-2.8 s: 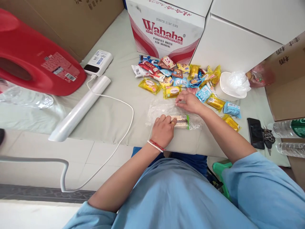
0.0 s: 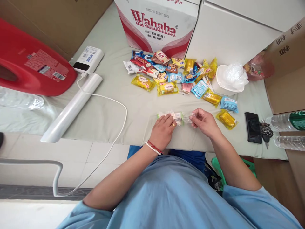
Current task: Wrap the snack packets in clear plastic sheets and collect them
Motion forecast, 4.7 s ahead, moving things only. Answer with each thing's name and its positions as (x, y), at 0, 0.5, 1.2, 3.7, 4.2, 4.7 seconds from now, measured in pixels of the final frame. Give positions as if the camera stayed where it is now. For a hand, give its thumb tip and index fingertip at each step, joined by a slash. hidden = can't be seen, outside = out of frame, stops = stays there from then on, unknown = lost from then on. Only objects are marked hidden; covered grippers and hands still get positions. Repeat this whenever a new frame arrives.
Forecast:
green-edged cracker packets: (171, 119) (165, 119) (184, 125) (255, 66) stops
clear plastic sheet: (175, 119) (166, 119) (184, 127) (255, 66) stops
clear plastic sheet: hidden hidden hidden hidden (184, 128) (173, 132)
left hand: (173, 125)/(176, 124) (160, 117)/(161, 113) (189, 140)/(191, 142) (152, 131)/(154, 130) (167, 129)/(169, 132) (173, 136)/(170, 138)
right hand: (189, 117)/(191, 117) (171, 117)/(170, 118) (196, 125)/(192, 130) unknown

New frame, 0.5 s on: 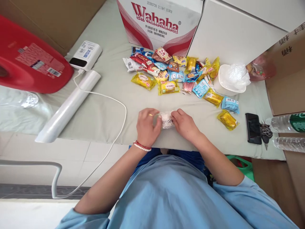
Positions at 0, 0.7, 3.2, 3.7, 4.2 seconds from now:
green-edged cracker packets: (167, 120) (186, 127) (259, 67) stops
clear plastic sheet: (167, 120) (186, 128) (259, 67) stops
clear plastic sheet: hidden hidden hidden (185, 129) (174, 133)
left hand: (161, 117)/(162, 114) (191, 141)/(192, 143) (152, 131)/(155, 131) (169, 130)/(170, 133) (174, 137)/(171, 139)
right hand: (173, 117)/(171, 118) (198, 127)/(194, 132) unknown

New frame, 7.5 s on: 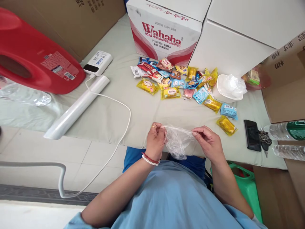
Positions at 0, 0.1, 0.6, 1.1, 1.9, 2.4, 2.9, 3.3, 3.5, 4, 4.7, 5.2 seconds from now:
clear plastic sheet: (178, 140) (180, 140) (180, 140) (178, 135) (177, 133) (173, 138) (166, 139) (170, 131) (174, 130) (172, 126) stops
light blue snack packet: (201, 95) (201, 95) (201, 95) (201, 95) (201, 95) (201, 95) (201, 95) (201, 95) (201, 95) (199, 95) (180, 120) (181, 106)
light blue snack packet: hidden hidden hidden hidden hidden hidden hidden hidden hidden hidden (185, 127) (170, 129)
left hand: (168, 125)/(163, 130) (169, 126)/(163, 130) (178, 138)/(173, 139) (158, 128)/(154, 137) (155, 132)/(158, 142) (147, 117)/(153, 133) (153, 112)/(148, 120) (164, 127)/(165, 125) (159, 136)/(162, 131) (155, 127)/(157, 118) stops
right hand: (194, 133)/(192, 133) (195, 132)/(193, 133) (195, 134)/(194, 134) (208, 135)/(207, 134) (187, 120)/(188, 121) (190, 138)/(193, 124) (196, 128)/(195, 130) (189, 119)/(190, 125) (196, 116)/(198, 123) (201, 93)/(199, 88) (179, 121)/(181, 118) (181, 101)/(182, 104)

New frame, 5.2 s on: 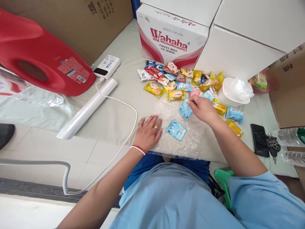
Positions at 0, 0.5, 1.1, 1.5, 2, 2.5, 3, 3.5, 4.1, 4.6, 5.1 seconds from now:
clear plastic sheet: (178, 130) (178, 130) (178, 130) (178, 130) (178, 130) (178, 130) (178, 130) (178, 130) (178, 130) (178, 124) (178, 119)
light blue snack packet: (186, 109) (178, 127) (179, 126) (179, 127) (179, 127) (179, 127) hidden hidden hidden hidden hidden
light blue snack packet: (208, 96) (208, 96) (208, 96) (208, 96) (204, 100) (200, 110) (179, 126) (176, 126) (179, 126) stops
left hand: (161, 130)/(162, 120) (161, 130)/(162, 121) (162, 130)/(162, 121) (162, 130)/(162, 121) (161, 130)/(162, 121) (161, 129)/(161, 121) (161, 130)/(161, 121) (161, 129)/(161, 121) (154, 138)/(154, 124) (148, 135)/(150, 135) (155, 107)/(153, 104)
right hand: (187, 104)/(188, 107) (186, 131)/(189, 127) (183, 133)/(176, 121) (177, 135)/(171, 125) (207, 102)/(202, 93) (202, 104)/(199, 105) (177, 130)/(175, 119) (174, 132)/(171, 120) (189, 148)/(187, 133) (200, 144)/(197, 145) (201, 117)/(200, 118)

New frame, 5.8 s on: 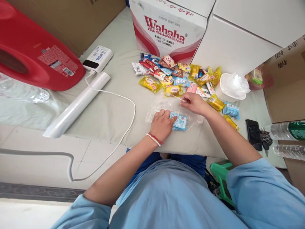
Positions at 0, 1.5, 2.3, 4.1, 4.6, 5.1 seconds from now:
clear plastic sheet: (174, 115) (182, 121) (171, 120) (276, 70) (269, 74) (263, 78)
light blue snack packet: (178, 122) (176, 119) (171, 120) (276, 70) (269, 74) (263, 78)
left hand: (173, 120)/(175, 119) (178, 122)/(181, 123) (169, 124)/(171, 121) unknown
right hand: (180, 105)/(180, 105) (181, 135)/(176, 131) (174, 117)/(173, 120) (285, 50)/(279, 50) unknown

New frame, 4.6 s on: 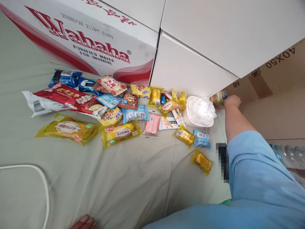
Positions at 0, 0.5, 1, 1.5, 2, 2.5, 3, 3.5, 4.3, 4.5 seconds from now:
clear plastic sheet: hidden (203, 108) (202, 110) (225, 140) (127, 220) (135, 228) outside outside (130, 220) (128, 212)

